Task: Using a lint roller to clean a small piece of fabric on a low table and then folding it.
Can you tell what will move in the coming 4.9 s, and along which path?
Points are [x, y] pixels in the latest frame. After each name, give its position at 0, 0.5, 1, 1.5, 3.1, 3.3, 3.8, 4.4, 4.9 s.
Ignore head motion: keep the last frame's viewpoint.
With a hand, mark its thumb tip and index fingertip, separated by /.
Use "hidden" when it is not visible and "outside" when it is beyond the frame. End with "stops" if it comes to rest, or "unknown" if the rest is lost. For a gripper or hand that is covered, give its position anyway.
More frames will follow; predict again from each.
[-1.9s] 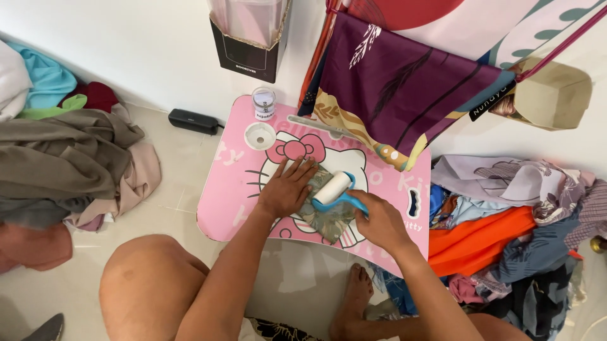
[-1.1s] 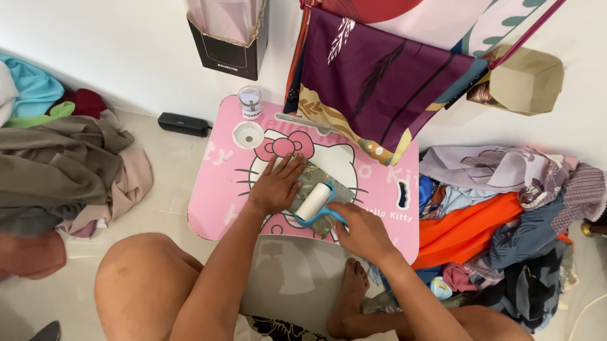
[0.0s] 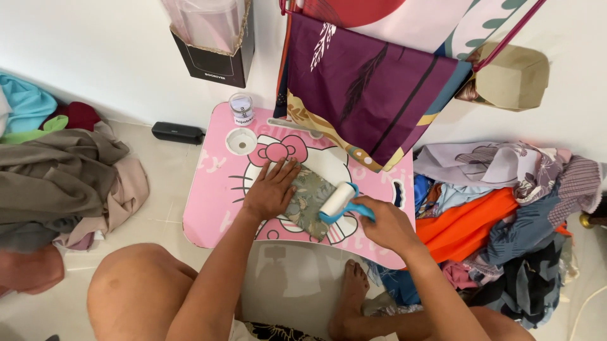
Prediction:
blue-handled lint roller: [343, 205] [481, 139] [523, 92] [512, 104] stops
folded green patterned fabric: [309, 201] [309, 201] [303, 198] [307, 211] [332, 196] [327, 195] [333, 202] [332, 193] [329, 195]
left hand: [296, 187]/[300, 168] [303, 194]/[303, 165] [354, 248]/[344, 199] [335, 242]/[342, 215] [305, 200]/[297, 198] [307, 204]/[299, 201] [360, 233]/[356, 232] [364, 242]/[362, 207] [347, 226]/[350, 209]
right hand: [363, 220]/[351, 205] [493, 178]/[510, 146] [512, 119]/[529, 98] [502, 127]/[536, 107] [369, 189]/[375, 179] [350, 209]/[355, 202] [358, 203]/[358, 189] [517, 140]/[551, 119] [480, 137]/[522, 119]

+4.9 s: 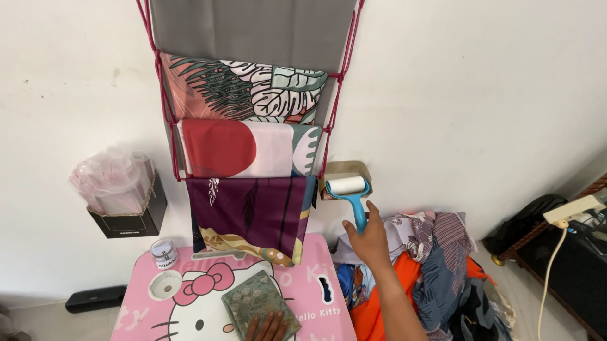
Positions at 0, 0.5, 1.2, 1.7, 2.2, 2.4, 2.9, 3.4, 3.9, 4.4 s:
blue-handled lint roller: [351, 195] [351, 196] [363, 184] [249, 311] [228, 311] [221, 305] [237, 319] [233, 302] [242, 291] [246, 324]
folded green patterned fabric: [259, 309] [256, 314] [250, 310] [228, 308] stops
left hand: [290, 337]/[287, 318] [290, 333]/[287, 318] outside/[292, 318] outside/[288, 324] outside outside outside outside/[289, 334] outside/[285, 328] outside/[290, 330]
right hand: [345, 221]/[368, 202] [348, 218]/[365, 202] [364, 210]/[373, 191] [273, 329]/[264, 307] [247, 327]/[239, 311] [238, 320]/[232, 303] [254, 339]/[247, 321] [253, 317]/[245, 301] [262, 305]/[252, 290] [267, 338]/[256, 320]

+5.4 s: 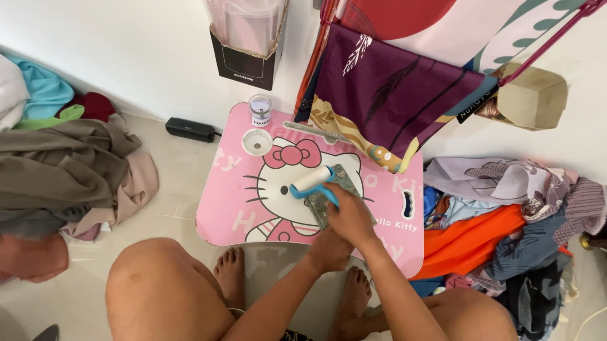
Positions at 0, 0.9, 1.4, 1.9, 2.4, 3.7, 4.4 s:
blue-handled lint roller: [315, 187] [337, 219] [354, 224] [353, 227] [334, 211] [368, 232] [353, 249]
left hand: [351, 249]/[353, 243] [304, 190]/[303, 180] [306, 184]/[308, 172] [325, 186]/[335, 170] stops
right hand: [330, 206]/[325, 185] [353, 244]/[344, 223] [371, 246]/[364, 222] [369, 250]/[362, 228] [348, 233]/[341, 211] [382, 254]/[377, 233] [366, 274]/[361, 251]

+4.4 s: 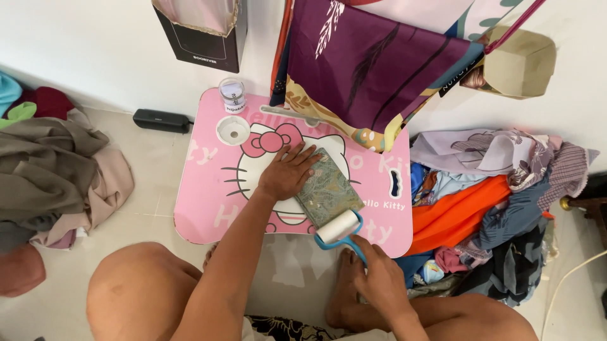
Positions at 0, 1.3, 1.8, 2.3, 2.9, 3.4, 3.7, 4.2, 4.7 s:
blue-handled lint roller: [342, 235] [406, 195] [319, 209] [301, 178] [313, 165] [319, 212] [296, 179] [331, 190] [314, 160]
left hand: [311, 172]/[320, 154] [362, 235]/[366, 198] [329, 232]/[323, 211] [351, 213]/[343, 210] [362, 225]/[359, 222] [351, 231]/[352, 224] [351, 233]/[350, 222] [356, 225]/[358, 222] [359, 247]/[367, 226]
right hand: [357, 259]/[352, 236] [420, 227]/[418, 200] [333, 228]/[325, 206] [315, 196]/[308, 177] [328, 183]/[319, 165] [333, 232]/[328, 209] [311, 199]/[302, 181] [344, 210]/[337, 192] [327, 179]/[321, 159]

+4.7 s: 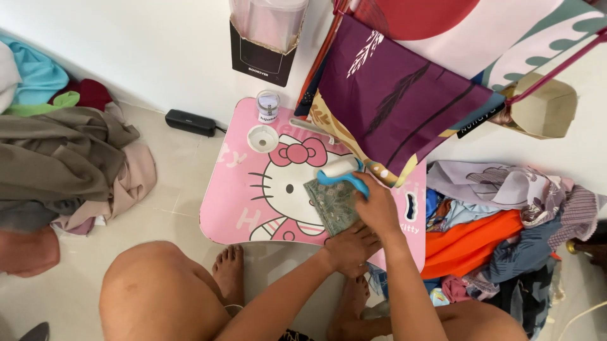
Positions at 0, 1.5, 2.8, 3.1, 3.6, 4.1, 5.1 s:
blue-handled lint roller: [343, 175] [353, 243] [406, 221] [344, 230] [324, 192] [347, 210] [345, 178]
left hand: [377, 265]/[387, 245] [339, 190]/[347, 172] [388, 266]/[391, 234] [378, 248]/[373, 228] [345, 229]/[342, 216] [380, 257]/[368, 248] [389, 269]/[386, 243]
right hand: [354, 194]/[349, 175] [366, 268]/[361, 244] [418, 251]/[421, 224] [357, 253]/[353, 228] [338, 213]/[330, 193] [357, 230]/[351, 211] [357, 196]/[351, 178]

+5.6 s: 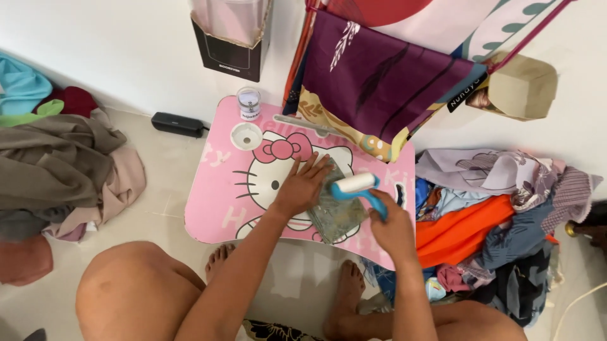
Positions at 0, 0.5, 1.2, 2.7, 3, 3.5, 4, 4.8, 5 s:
blue-handled lint roller: [359, 191] [366, 227] [351, 244] [532, 112] [532, 121] stops
left hand: [321, 182]/[333, 165] [322, 184]/[329, 167] [324, 184]/[330, 166] [302, 180]/[299, 155] [299, 128]/[297, 133] outside outside outside outside
right hand: [368, 211]/[365, 189] [382, 249]/[375, 227] [369, 267]/[361, 243] [512, 137]/[533, 122] [560, 172]/[597, 152] [531, 180]/[524, 164] [497, 174]/[485, 159] [467, 168]/[452, 154] [463, 165]/[448, 150]

